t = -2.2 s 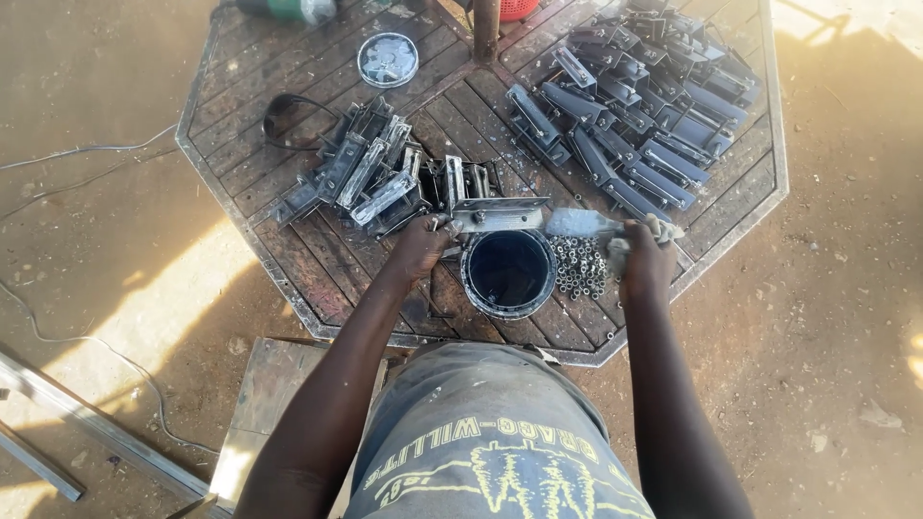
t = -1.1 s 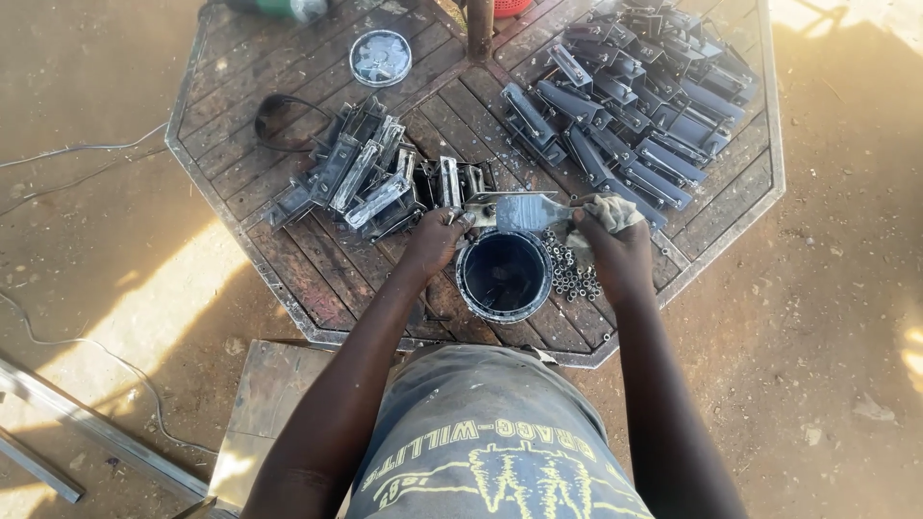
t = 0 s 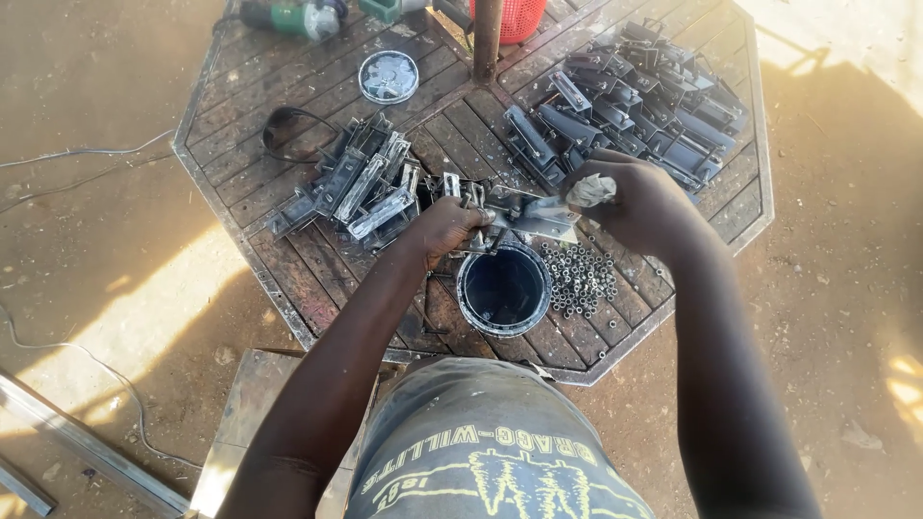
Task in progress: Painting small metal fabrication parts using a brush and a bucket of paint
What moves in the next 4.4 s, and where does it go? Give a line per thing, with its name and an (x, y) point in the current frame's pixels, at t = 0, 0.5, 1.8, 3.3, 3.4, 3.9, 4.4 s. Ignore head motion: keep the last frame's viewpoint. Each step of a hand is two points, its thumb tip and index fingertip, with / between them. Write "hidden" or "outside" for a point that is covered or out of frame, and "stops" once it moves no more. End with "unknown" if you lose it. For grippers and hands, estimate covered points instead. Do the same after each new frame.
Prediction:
metal bracket with bolts: (525, 216) (523, 208) (536, 171) (550, 158) (551, 157) (557, 165) (562, 167)
paintbrush: (551, 211) (541, 195) (599, 153) (651, 151) (682, 144) (582, 151) (586, 136)
paint-stained rag: (591, 190) (595, 187) (684, 172) (716, 170) (744, 175) (655, 154) (667, 142)
left hand: (491, 215)/(490, 229) (488, 210)/(486, 223) (494, 186)/(491, 201) (502, 177)/(493, 191) (500, 179)/(491, 190) (523, 171)/(519, 190) (520, 167)/(518, 179)
right hand: (588, 215)/(565, 188) (578, 206)/(554, 177) (635, 168)/(637, 149) (676, 172)/(677, 163) (695, 164)/(700, 156) (604, 160)/(607, 134) (619, 144)/(620, 128)

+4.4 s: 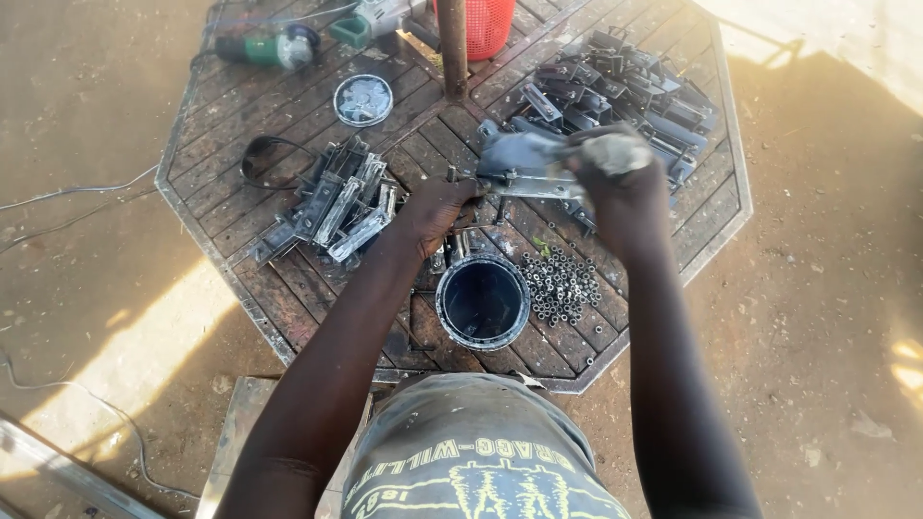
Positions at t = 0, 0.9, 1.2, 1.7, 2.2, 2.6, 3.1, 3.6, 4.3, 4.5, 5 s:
metal bracket with bolts: (525, 182) (501, 187) (509, 163) (507, 169) (502, 168) (495, 179) (499, 178) (500, 192) (481, 195) (480, 184) (486, 182)
paintbrush: (537, 153) (575, 208) (580, 181) (534, 161) (530, 179) (546, 188) (549, 202) (538, 187) (560, 185) (571, 214) (568, 226)
paint-stained rag: (614, 154) (650, 207) (658, 201) (614, 165) (610, 168) (624, 188) (617, 202) (603, 196) (647, 191) (636, 223) (622, 233)
left hand: (484, 183)/(483, 196) (476, 172)/(473, 199) (457, 126)/(464, 172) (436, 143)/(445, 182) (425, 161)/(437, 185) (416, 165)/(422, 174) (419, 170)/(419, 170) (439, 161)/(445, 201) (422, 155)/(436, 178) (418, 142)/(431, 181) (411, 140)/(425, 159)
right hand: (568, 158)/(568, 143) (613, 200)/(620, 207) (633, 175)/(631, 183) (584, 141)/(584, 158) (574, 157)/(580, 170) (587, 172)/(592, 173) (583, 196)/(581, 202) (556, 198)/(557, 183) (595, 193)/(593, 181) (611, 211)/(609, 204) (600, 222)/(599, 219)

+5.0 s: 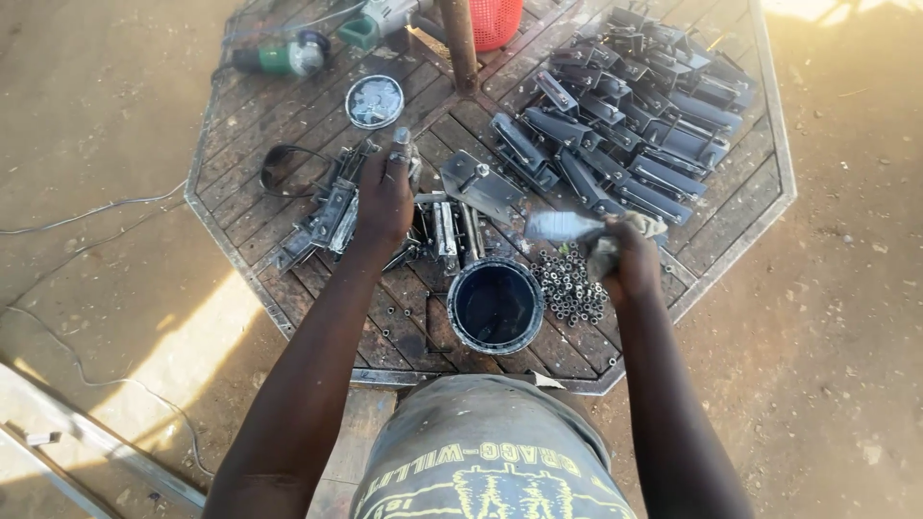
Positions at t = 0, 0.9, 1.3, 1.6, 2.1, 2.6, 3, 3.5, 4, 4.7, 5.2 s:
metal bracket with bolts: (482, 187) (479, 176) (472, 184) (472, 160) (516, 197) (524, 207) (526, 208) (531, 212) (538, 188) (505, 204) (539, 208)
paintbrush: (571, 228) (599, 213) (584, 220) (573, 226) (551, 237) (581, 239) (581, 239) (582, 236) (582, 236) (558, 266) (543, 284)
paint-stained rag: (629, 234) (617, 204) (488, 223) (490, 196) (577, 157) (572, 169) (574, 171) (572, 171) (567, 181) (531, 202) (595, 226)
left hand: (401, 150)/(418, 168) (412, 118)/(430, 162) (466, 146)/(478, 165) (458, 138)/(468, 143) (439, 194)/(453, 196) (498, 167)/(507, 156) (495, 166)/(504, 166) (515, 192)/(513, 191) (503, 198)/(506, 197) (490, 216)/(492, 225) (487, 206)/(489, 221)
right hand: (604, 223)/(604, 219) (595, 209)/(593, 202) (463, 229)/(470, 206) (470, 200)/(470, 194) (538, 159)/(540, 169) (531, 186)/(535, 190) (536, 192)/(541, 194) (537, 195)/(543, 199) (537, 201)/(538, 199) (520, 222)/(516, 213) (569, 222)/(563, 226)

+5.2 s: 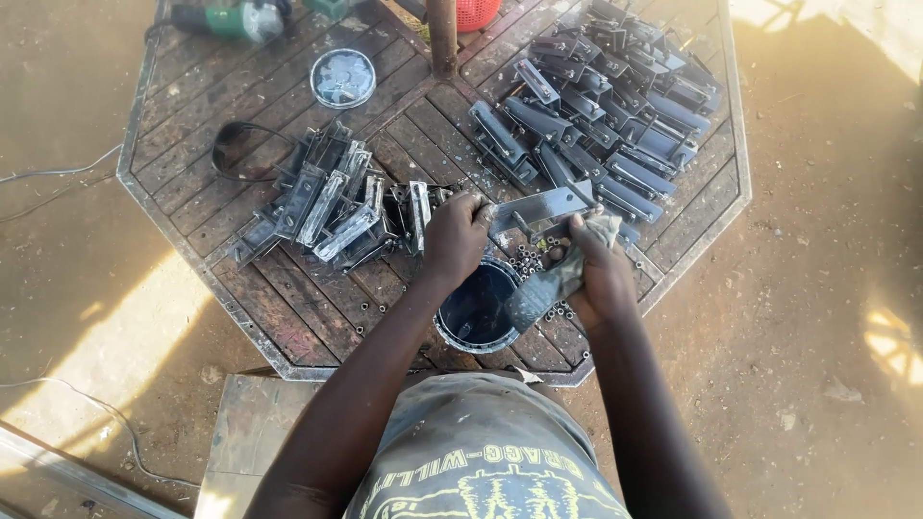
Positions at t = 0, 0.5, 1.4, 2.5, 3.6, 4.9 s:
metal bracket with bolts: (541, 211) (553, 209) (551, 207) (492, 246) (473, 202) (418, 204)
paintbrush: (545, 290) (538, 296) (563, 298) (507, 245) hidden (477, 300)
paint-stained rag: (600, 234) (608, 256) (615, 232) (531, 240) (483, 224) (479, 300)
left hand: (484, 206)/(485, 221) (499, 204)/(500, 215) (498, 194)/(502, 205) (484, 228)/(470, 229) (480, 230)/(472, 246) (434, 204)/(381, 217)
right hand: (573, 229)/(566, 232) (597, 231)/(575, 236) (602, 213)/(580, 235) (532, 252)/(521, 231) (477, 233)/(493, 229) (486, 312)/(474, 295)

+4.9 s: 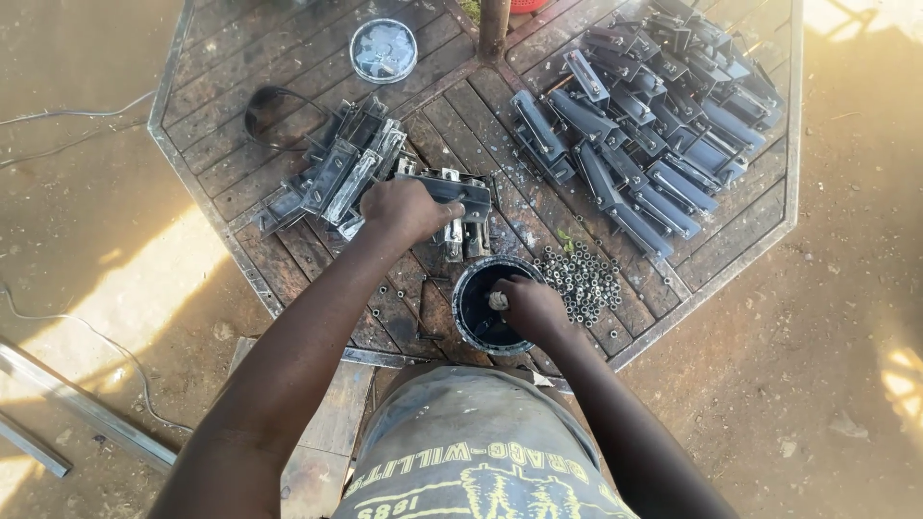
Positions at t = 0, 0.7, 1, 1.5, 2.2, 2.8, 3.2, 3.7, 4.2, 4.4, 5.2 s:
metal bracket with bolts: (450, 196) (465, 237) (480, 251) (494, 249) (517, 231) (553, 204) (565, 201) (564, 213) (551, 216) (545, 211) (558, 195)
paintbrush: (498, 300) (524, 304) (559, 275) (571, 265) (629, 259) (598, 218) (600, 230) (674, 187) (600, 207) (637, 210) (674, 199)
paint-stained rag: (499, 300) (574, 306) (620, 301) (623, 295) (669, 298) (606, 266) (623, 250) (736, 222) (647, 206) (687, 211) (707, 249)
left hand: (468, 199)/(411, 205) (488, 224)/(433, 216) (503, 246)/(451, 224) (515, 240)/(466, 216) (534, 209)/(474, 222) (555, 171)/(536, 204) (581, 178)/(557, 213) (570, 196)/(529, 227) (582, 193)/(514, 203) (579, 190)/(508, 202) (588, 175)/(523, 195)
right hand: (505, 313)/(495, 294) (547, 311)/(552, 316) (586, 285)/(583, 310) (585, 287)/(592, 273) (637, 281)/(645, 278) (593, 248)/(613, 246) (603, 242)/(620, 238) (698, 205)/(707, 191) (623, 208)/(632, 204) (664, 212)/(667, 205) (674, 234)/(694, 239)

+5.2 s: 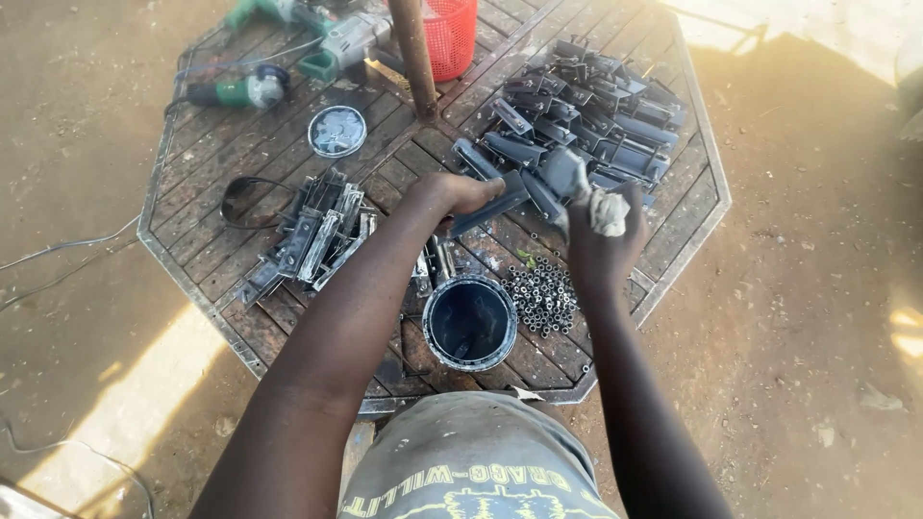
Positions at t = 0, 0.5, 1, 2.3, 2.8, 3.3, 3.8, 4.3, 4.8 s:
metal bracket with bolts: (490, 205) (500, 189) (500, 159) (467, 159) (499, 196) (489, 191) (424, 161) (416, 158) (420, 173)
paintbrush: (570, 177) (523, 185) (505, 203) (520, 201) (541, 116) (519, 112) (549, 224) (546, 219) (525, 216)
paint-stained rag: (609, 212) (537, 220) (535, 221) (581, 218) (609, 142) (594, 146) (608, 250) (618, 235) (610, 238)
left hand: (506, 180)/(463, 213) (500, 149)/(491, 187) (486, 140)/(478, 171) (449, 151)/(471, 202) (469, 182)/(493, 231) (470, 171)/(486, 226) (394, 152)/(435, 193) (375, 144)/(427, 192) (393, 170)/(433, 215)
right hand: (579, 206)/(595, 206) (523, 214)/(542, 207) (511, 219)/(528, 208) (539, 214)/(542, 212) (568, 129)/(571, 128) (558, 127)/(567, 129) (580, 239)/(587, 236) (591, 227)/(602, 229) (578, 238)/(578, 222)

